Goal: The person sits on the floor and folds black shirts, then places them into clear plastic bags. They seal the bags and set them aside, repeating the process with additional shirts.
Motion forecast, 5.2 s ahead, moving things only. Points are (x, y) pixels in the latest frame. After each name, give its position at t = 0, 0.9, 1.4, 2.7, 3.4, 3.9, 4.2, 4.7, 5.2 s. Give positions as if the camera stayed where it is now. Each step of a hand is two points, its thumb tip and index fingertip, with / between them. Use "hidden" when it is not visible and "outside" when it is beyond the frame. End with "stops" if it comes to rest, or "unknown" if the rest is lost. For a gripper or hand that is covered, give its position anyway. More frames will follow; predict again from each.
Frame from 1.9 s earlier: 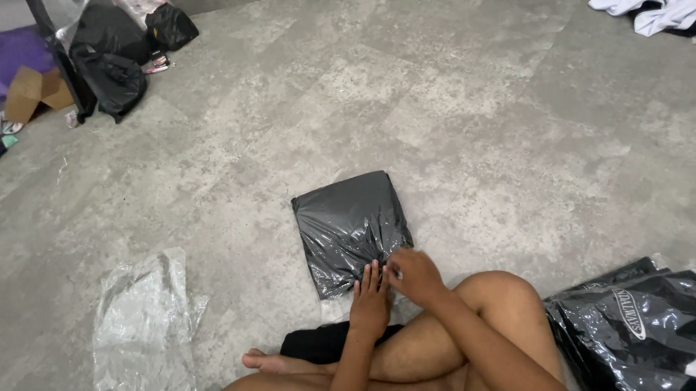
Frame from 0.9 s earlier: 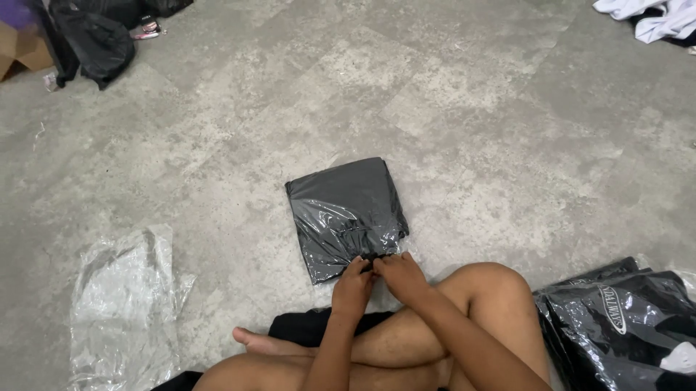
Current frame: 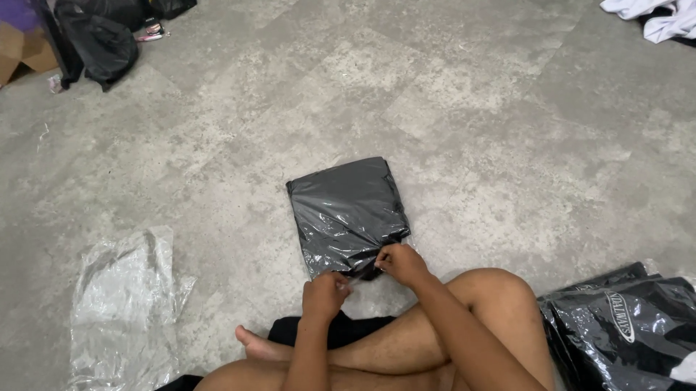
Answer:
black shirt packed in clear plastic: (348, 217) (343, 209) (341, 202) (339, 198) (344, 205) (347, 207) stops
left hand: (349, 289)/(347, 285) (321, 271)/(320, 266) (361, 260)/(357, 260) (357, 251)/(358, 250) (372, 256)/(370, 255) (368, 251)/(366, 254) (368, 250)/(367, 254) (366, 250)/(365, 255) (357, 256)/(348, 257)
right hand: (376, 264)/(378, 266) (373, 252)/(394, 248) (369, 242)/(389, 243) (386, 212)/(376, 222) (385, 224)/(389, 217) (386, 226)/(388, 218) (386, 225)/(388, 219) stops

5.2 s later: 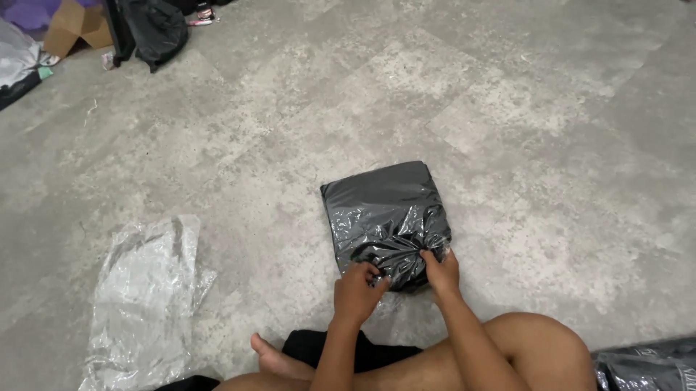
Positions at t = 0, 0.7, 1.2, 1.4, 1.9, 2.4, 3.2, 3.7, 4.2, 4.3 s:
black shirt packed in clear plastic: (386, 225) (388, 224) (399, 226) (427, 205) (402, 242) (406, 253) (408, 255) (405, 246) (432, 244) (468, 229)
left hand: (388, 279)/(379, 278) (397, 311)/(389, 292) (391, 288)/(395, 283) (353, 254)/(364, 252) (359, 271)/(347, 273) (395, 308)/(365, 328) (380, 226)/(358, 208) (365, 215)/(364, 225) (373, 208)/(374, 214) (398, 188)/(398, 197)
right hand: (425, 252)/(429, 245) (428, 251)/(432, 246) (438, 250)/(440, 244) (456, 226)/(460, 198) (386, 353)/(372, 291) (468, 218)/(481, 189) (438, 249)/(463, 236) (422, 252)/(434, 242) (458, 237)/(465, 221) (495, 224)/(504, 204)

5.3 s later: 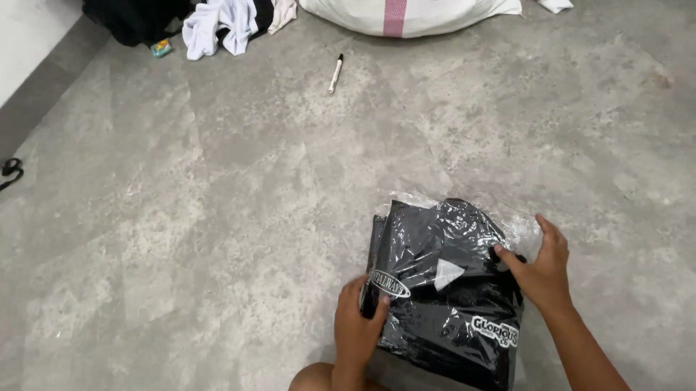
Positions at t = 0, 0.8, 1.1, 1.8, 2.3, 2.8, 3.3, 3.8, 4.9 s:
black shirt packed in clear plastic: (448, 291) (445, 290) (445, 291) (440, 304) (343, 378) hidden hidden hidden hidden
left hand: (384, 298)/(367, 276) (398, 315)/(371, 287) (397, 317)/(370, 287) (371, 317)/(348, 295) outside outside outside outside outside
right hand: (496, 247)/(537, 217) (469, 205)/(470, 220) (485, 218)/(481, 206) (468, 260)/(469, 237) (263, 387)/(252, 369) outside outside outside outside

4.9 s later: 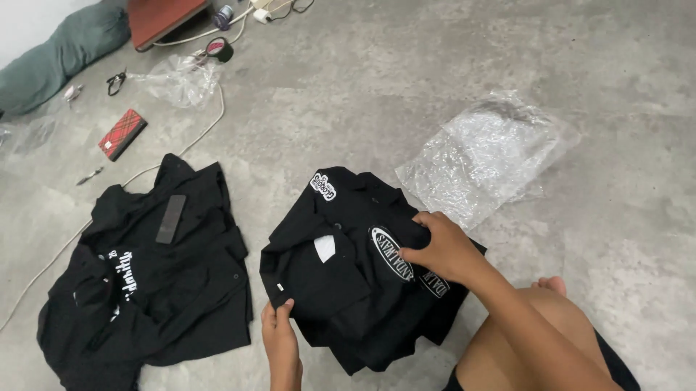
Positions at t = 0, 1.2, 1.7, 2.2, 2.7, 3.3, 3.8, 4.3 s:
folded black collared shirt: (346, 277) (348, 308) (350, 305) (361, 313) (371, 320) (428, 312) outside outside
left hand: (287, 301)/(284, 294) (281, 313)/(292, 325) unknown
right hand: (398, 250)/(412, 220) (406, 267)/(401, 248) (384, 260)/(397, 229) (398, 276)/(421, 259) (414, 312)/(422, 280) (521, 311)/(527, 281) outside outside

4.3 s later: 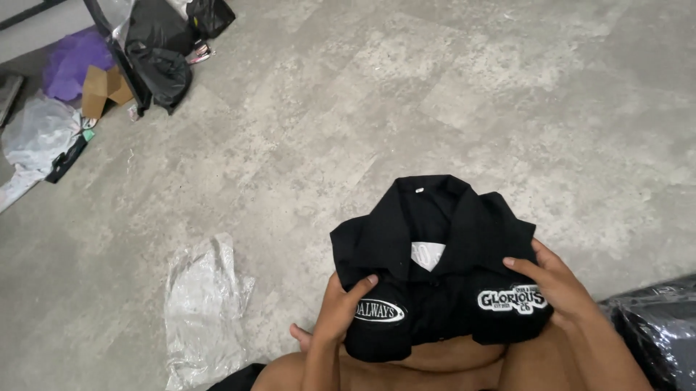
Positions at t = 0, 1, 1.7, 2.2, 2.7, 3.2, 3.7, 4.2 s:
folded black collared shirt: (435, 269) (413, 237) (409, 234) (410, 237) (401, 223) stops
left hand: (374, 276)/(371, 262) (370, 242)/(366, 235) (310, 250)/(297, 249) unknown
right hand: (505, 259)/(501, 236) (450, 214)/(453, 199) (454, 222)/(470, 205) (457, 221)/(471, 205) (455, 215)/(456, 209) (444, 226)/(443, 225) (440, 229)/(439, 228) (440, 231)/(439, 231)

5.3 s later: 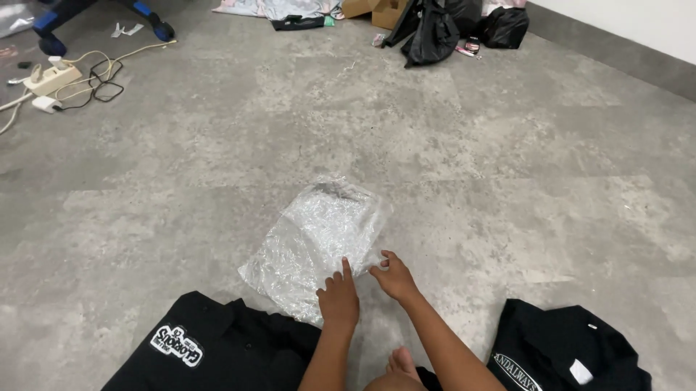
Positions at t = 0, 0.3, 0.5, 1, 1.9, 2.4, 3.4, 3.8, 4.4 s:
clear plastic bag: (315, 248) (320, 246) (340, 248) (365, 244) (325, 238) (439, 274) outside outside (598, 379)
clear plastic bag: hidden hidden hidden (333, 279) (271, 261) (321, 222) (360, 218) stops
left hand: (350, 297)/(342, 260) (346, 299)/(349, 286) (367, 298)/(365, 285) (409, 304)/(412, 275) (328, 230)/(321, 220) (317, 267)/(286, 243) outside/(536, 369) (532, 354)/(521, 352) (510, 368)/(495, 353)
right hand: (372, 266)/(383, 253) (373, 247)/(384, 244) (382, 239)/(386, 241) (387, 216)/(390, 220) (375, 245)/(368, 244) (526, 278)/(524, 272) outside outside outside

